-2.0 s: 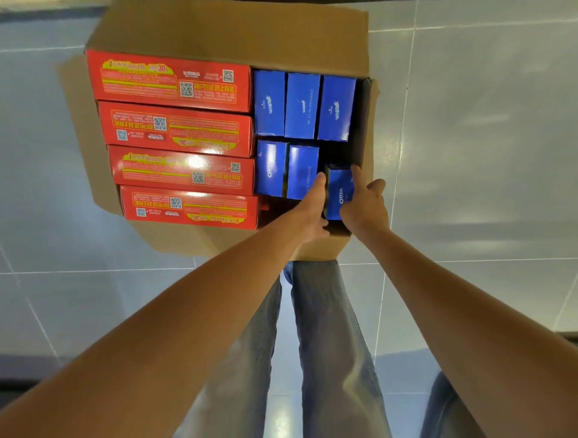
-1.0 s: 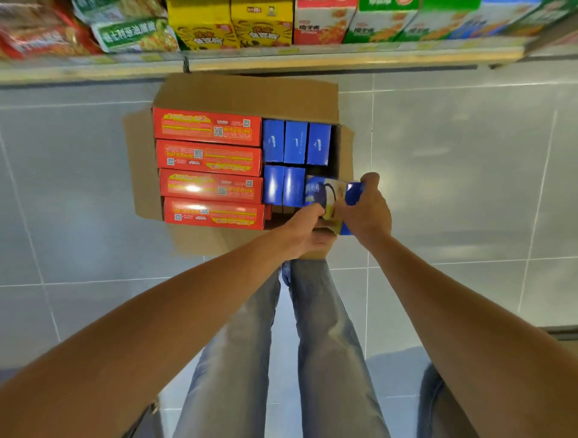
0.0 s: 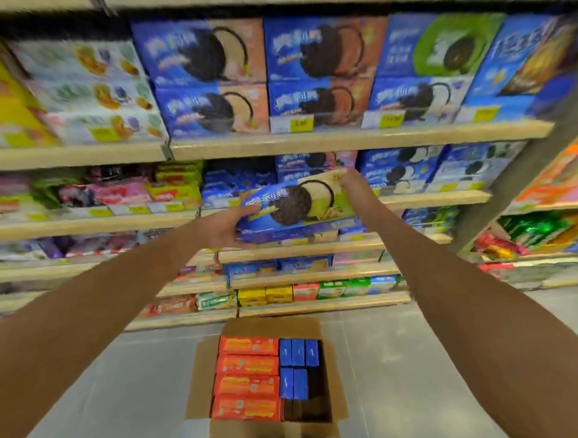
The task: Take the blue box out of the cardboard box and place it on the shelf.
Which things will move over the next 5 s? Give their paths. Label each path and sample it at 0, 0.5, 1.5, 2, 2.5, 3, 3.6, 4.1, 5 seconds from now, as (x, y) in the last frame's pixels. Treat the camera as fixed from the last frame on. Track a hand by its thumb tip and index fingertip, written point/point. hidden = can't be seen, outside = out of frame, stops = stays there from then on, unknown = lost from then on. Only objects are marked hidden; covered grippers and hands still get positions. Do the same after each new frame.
blue and green Oreo box: (296, 206) (225, 46) outside outside outside outside stops
left hand: (258, 207)/(262, 215) (145, 8)/(163, 46) outside outside outside outside (237, 108)/(249, 102) (282, 308)/(281, 309) (300, 385)/(294, 371)
right hand: (340, 180)/(338, 179) outside outside outside outside outside (282, 96)/(276, 108) (314, 299)/(307, 303) (310, 386)/(310, 380)

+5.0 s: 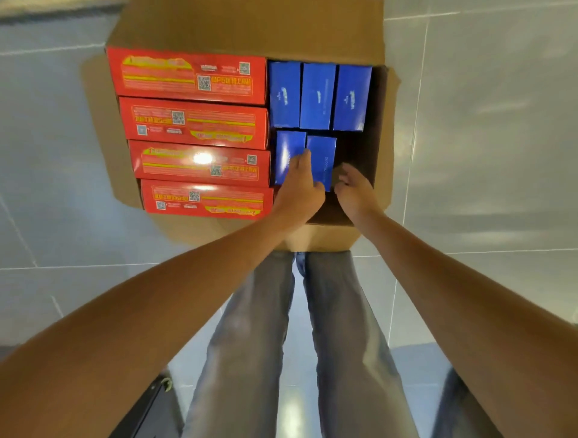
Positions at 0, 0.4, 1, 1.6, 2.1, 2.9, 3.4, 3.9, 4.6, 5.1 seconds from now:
light blue coconut Oreo box: (322, 163) (340, 167) (347, 170) hidden hidden hidden hidden hidden hidden hidden
left hand: (316, 182)/(305, 151) (315, 186)/(321, 166) (312, 176)/(320, 169) unknown
right hand: (337, 182)/(337, 165) (332, 167)/(344, 155) (350, 176)/(369, 165) unknown

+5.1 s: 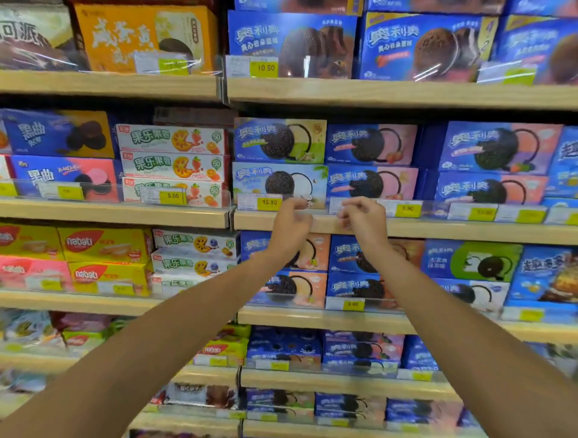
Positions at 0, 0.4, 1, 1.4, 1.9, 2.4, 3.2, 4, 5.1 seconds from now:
blue and green Oreo box: outside outside outside outside outside outside outside (316, 434) (317, 160)
left hand: (306, 213)/(310, 207) (329, 335)/(331, 333) outside outside outside outside outside (275, 404)/(266, 411) (268, 152)/(262, 160)
right hand: (347, 209)/(340, 208) (361, 322)/(356, 330) outside outside outside outside outside (353, 434)/outside (363, 157)/(367, 164)

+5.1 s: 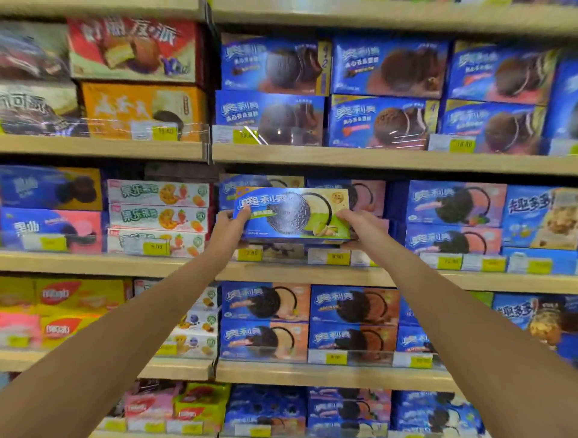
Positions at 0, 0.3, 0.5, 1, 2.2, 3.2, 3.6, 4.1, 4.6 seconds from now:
blue and green Oreo box: (293, 215) (271, 197) (261, 192) stops
left hand: (248, 208)/(243, 214) (235, 200)/(228, 193) (228, 195)/(222, 188) (228, 203)/(222, 191) (308, 290)/(310, 285) outside outside outside outside
right hand: (334, 212)/(339, 217) (312, 199)/(315, 197) (299, 189)/(306, 184) (303, 207)/(310, 193) (340, 281)/(331, 285) outside outside outside outside

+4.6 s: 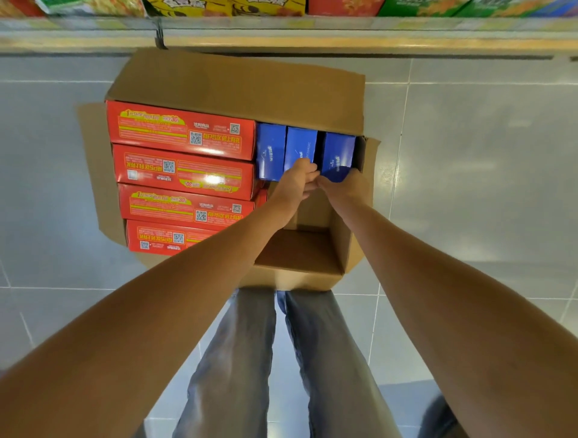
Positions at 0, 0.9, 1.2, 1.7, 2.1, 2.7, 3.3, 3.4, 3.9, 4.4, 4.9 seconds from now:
blue and pink Oreo box: (338, 158) (367, 247) hidden hidden hidden hidden hidden hidden hidden hidden hidden
left hand: (306, 162)/(317, 166) (265, 242)/(245, 161) unknown
right hand: (319, 175)/(337, 171) (514, 244)/(482, 234) unknown

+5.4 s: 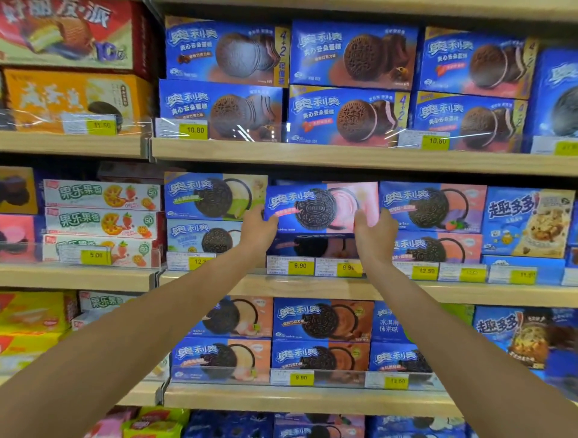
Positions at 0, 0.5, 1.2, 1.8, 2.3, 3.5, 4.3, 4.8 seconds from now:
left hand: (274, 216)/(273, 213) (280, 214)/(274, 201) (286, 222)/(269, 201) (294, 229)/(278, 200) (297, 231)/(290, 207) outside outside outside
right hand: (361, 209)/(378, 210) (365, 217)/(374, 211) (346, 223)/(377, 209) (335, 222)/(368, 204) (329, 228)/(334, 210) outside outside outside

